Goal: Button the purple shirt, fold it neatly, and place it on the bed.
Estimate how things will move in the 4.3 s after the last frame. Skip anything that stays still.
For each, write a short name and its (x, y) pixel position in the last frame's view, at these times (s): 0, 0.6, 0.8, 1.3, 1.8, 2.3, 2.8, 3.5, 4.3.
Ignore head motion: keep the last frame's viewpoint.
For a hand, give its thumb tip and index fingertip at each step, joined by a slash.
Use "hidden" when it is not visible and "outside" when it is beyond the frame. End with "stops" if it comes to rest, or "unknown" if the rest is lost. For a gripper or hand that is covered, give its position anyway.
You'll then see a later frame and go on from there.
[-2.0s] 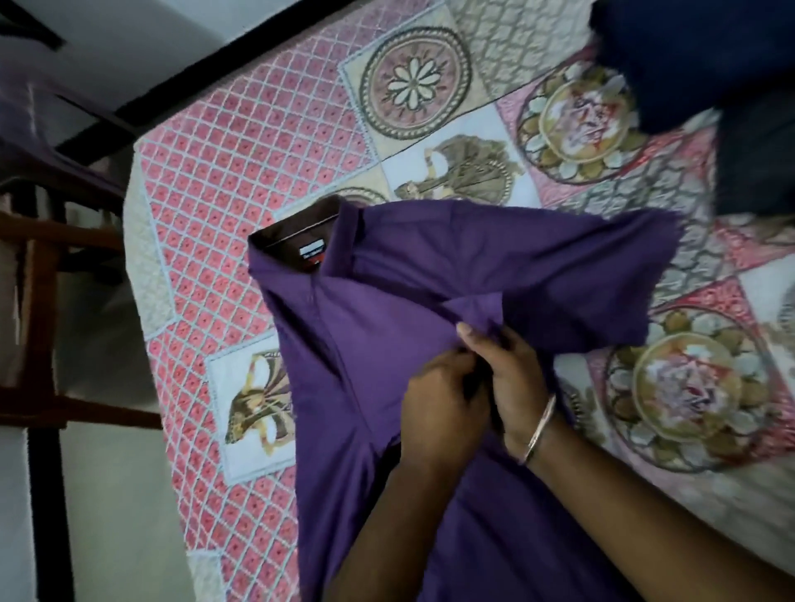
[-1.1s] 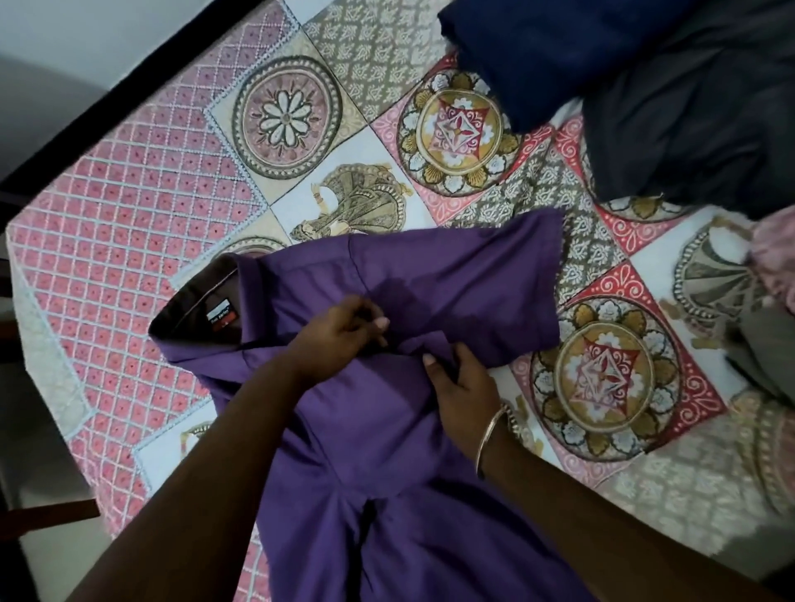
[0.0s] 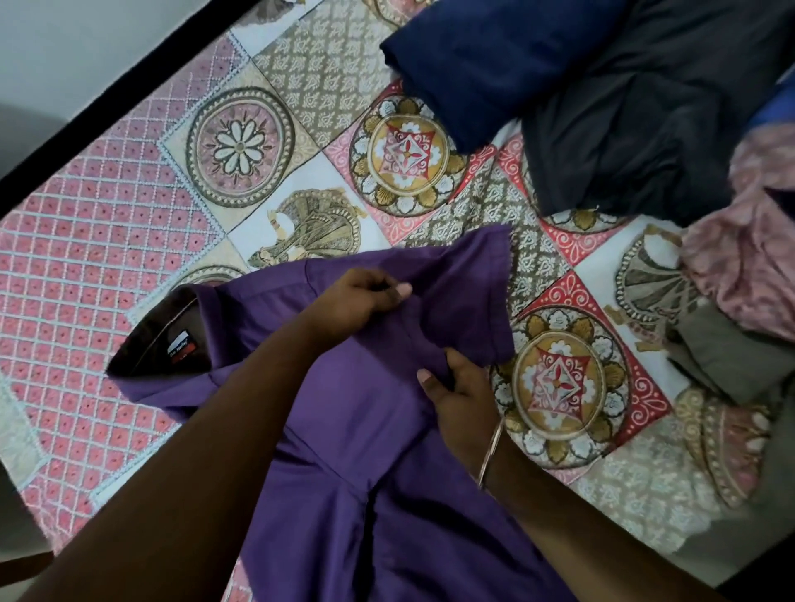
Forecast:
purple shirt: (354, 428) (394, 390) (391, 385) (371, 400) (363, 401) (359, 390) (359, 380) (370, 385) (347, 374)
left hand: (400, 291)/(397, 309) (497, 239)/(495, 237) (447, 235)/(439, 233) (270, 323)/(263, 322) (263, 339)/(242, 318) (249, 317)/(241, 275) (224, 257)/(233, 258) (357, 304)/(341, 261) (402, 386)/(408, 368)
right hand: (413, 365)/(412, 353) (495, 332)/(496, 314) (476, 315)/(509, 306) (518, 338)/(524, 319) (456, 266)/(461, 262) (488, 249)/(493, 242) (499, 230)/(502, 232) (507, 231)/(514, 222) (412, 458)/(411, 472)

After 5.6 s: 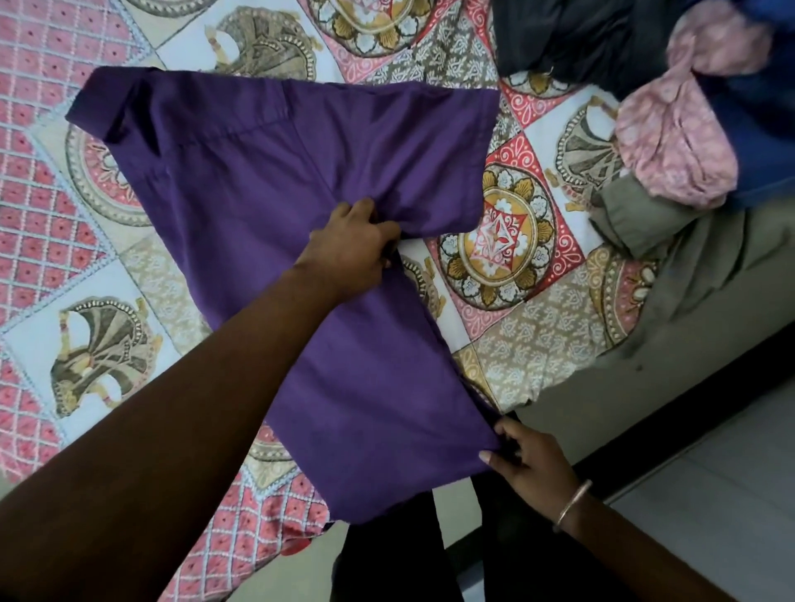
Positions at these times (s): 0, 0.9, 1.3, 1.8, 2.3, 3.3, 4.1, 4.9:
purple shirt: (311, 248) (312, 264) (314, 273) (315, 272) (314, 264) (312, 249) (309, 252) (325, 236)
left hand: (384, 262)/(391, 238) (264, 384)/(269, 412) (295, 443)/(306, 447) (343, 506)/(312, 489) (378, 326)/(388, 299) (392, 263)/(383, 231) (386, 253)/(359, 211) (408, 146)/(376, 91)
right hand: (474, 455)/(490, 446) (455, 345)/(462, 345) (454, 381)/(457, 365) (478, 401)/(487, 370) (431, 366)/(441, 356) (488, 377)/(495, 362) (430, 100)/(437, 96) (462, 111)/(503, 108)

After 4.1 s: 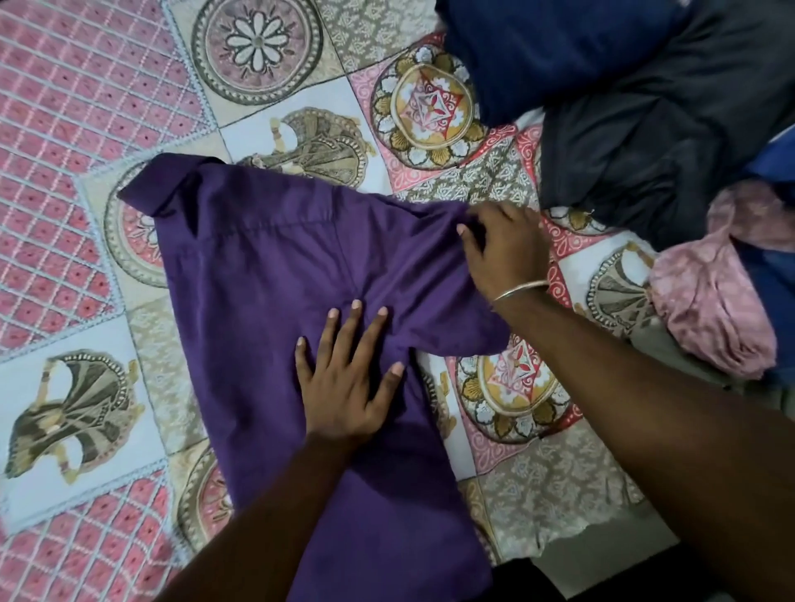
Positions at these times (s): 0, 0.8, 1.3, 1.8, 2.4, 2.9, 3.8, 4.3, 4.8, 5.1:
purple shirt: (317, 348) (337, 333) (345, 329) (352, 339) (299, 369) (290, 403) (308, 419) (325, 405) (319, 413) (320, 412)
left hand: (396, 363)/(377, 312) (437, 258)/(415, 201) (439, 252)/(414, 200) (433, 239)/(415, 197) (302, 236)/(329, 241) (263, 298)/(258, 259) (387, 390)/(385, 373) (406, 446)/(421, 429) (431, 538)/(445, 521) (440, 552)/(456, 553)
right hand: (466, 222)/(473, 217) (497, 238)/(536, 239) (486, 312)/(497, 310) (476, 302)/(487, 293) (303, 351)/(292, 322) (397, 465)/(413, 429) outside outside (454, 597)/(480, 579) outside/(473, 600)

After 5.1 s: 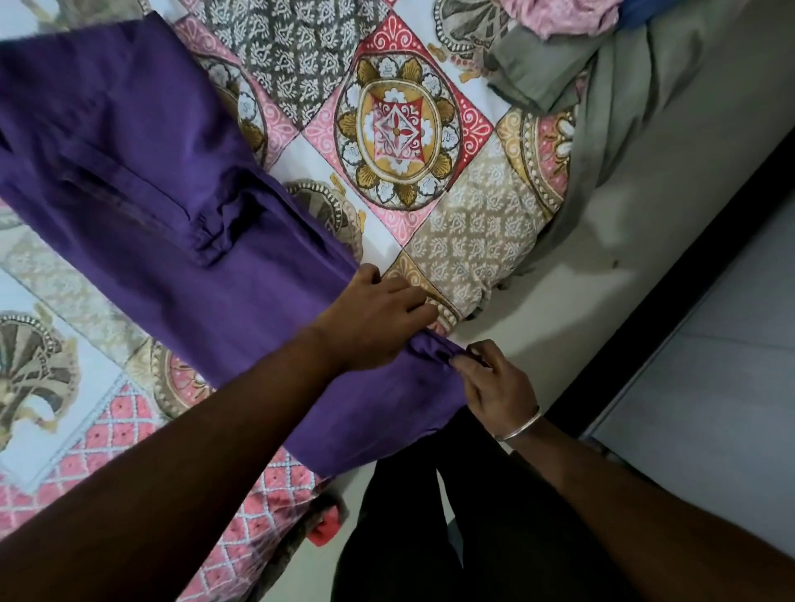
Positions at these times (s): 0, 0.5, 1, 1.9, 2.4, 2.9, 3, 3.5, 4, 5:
purple shirt: (230, 254) (226, 249) (236, 248) (234, 251) (205, 263) (211, 274) (224, 271) (248, 293) (262, 319) (267, 329)
left hand: (398, 321)/(412, 315) (396, 309)/(403, 311) (408, 327)/(417, 319) (356, 289)/(343, 267) (338, 260)/(277, 224) (320, 272)/(273, 241) (307, 332)/(266, 313) (361, 468)/(336, 451) (377, 509)/(386, 493) (381, 567)/(381, 549)
right hand: (463, 369)/(452, 354) (455, 358)/(460, 350) (458, 372)/(461, 366) (447, 358)/(451, 361) (412, 345)/(423, 331) (425, 372)/(434, 355) (427, 370)/(432, 359) (441, 381)/(448, 368) (457, 398)/(456, 393) (464, 409)/(456, 411)

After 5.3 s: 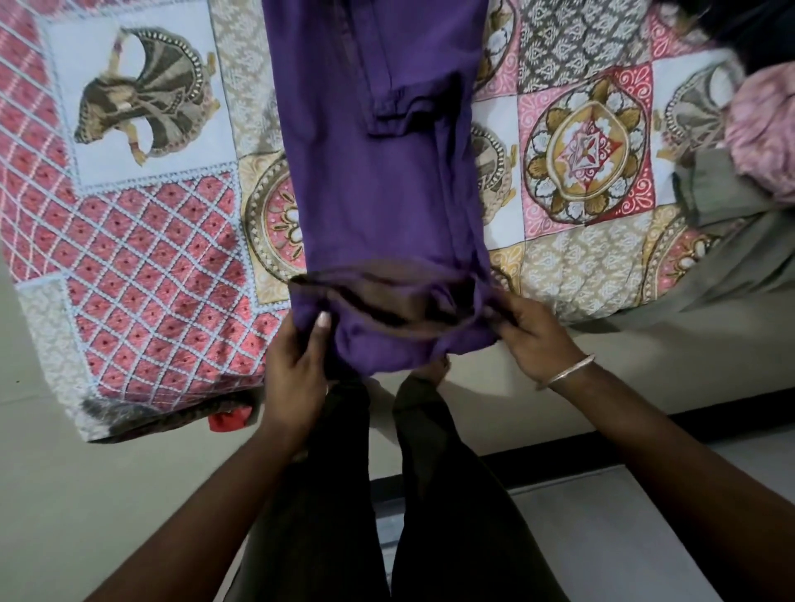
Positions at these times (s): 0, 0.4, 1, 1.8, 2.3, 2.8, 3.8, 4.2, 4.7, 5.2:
purple shirt: (385, 174) (389, 154) (384, 134) (386, 138) (384, 138) (385, 145) (396, 68) outside (372, 5) (376, 15)
left hand: (332, 314)/(339, 310) (321, 219)/(322, 222) (422, 279)/(439, 173) (467, 280)/(457, 262) (466, 211)/(451, 193) (325, 251)/(319, 262) (305, 232)/(289, 194) (325, 81)/(310, 70) (258, 66)/(266, 89) (292, 56)/(282, 98)
right hand: (477, 308)/(463, 302) (483, 241)/(487, 268) (459, 265)/(463, 268) (453, 274)/(463, 260) (496, 224)/(456, 253) (477, 230)/(472, 246) (497, 199)/(501, 179) (481, 66)/(492, 92) (467, 70)/(471, 82) (450, 60)/(470, 97)

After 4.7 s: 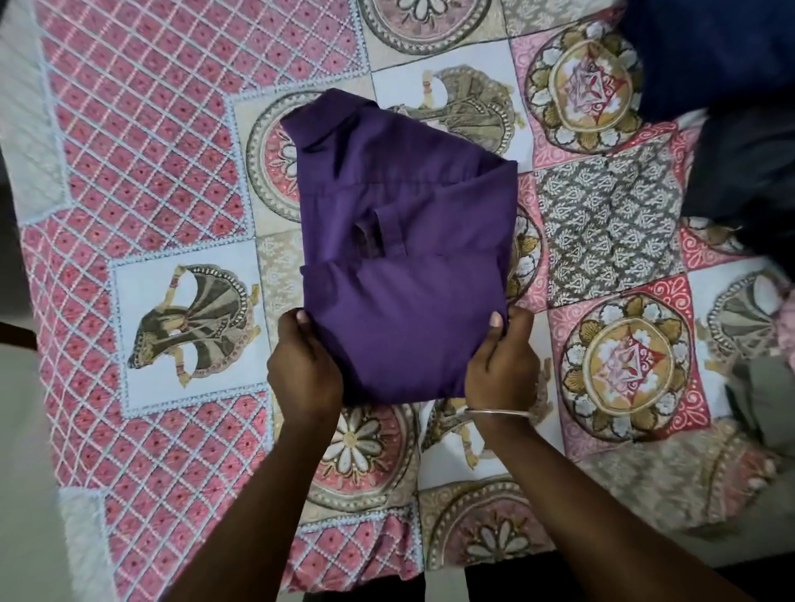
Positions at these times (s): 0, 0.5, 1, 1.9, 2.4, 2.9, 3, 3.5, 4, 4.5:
purple shirt: (404, 254) (407, 250) (423, 400) (405, 286) (397, 286) (392, 292) (389, 294) (385, 289) (502, 205) outside
left hand: (296, 315)/(302, 320) (327, 296)/(317, 324) (331, 436)/(303, 404) (331, 293)/(314, 292) (283, 267)/(305, 278) (302, 232)/(317, 248) (299, 237)/(322, 262) (320, 268)/(333, 288) (426, 174)/(428, 178) outside
right hand: (498, 314)/(502, 313) (479, 293)/(499, 310) (506, 402)/(531, 382) (486, 251)/(501, 267) (482, 263)/(486, 254) (472, 233)/(467, 231) (471, 239)/(476, 240) (449, 256)/(467, 260) (597, 169)/(596, 165) outside

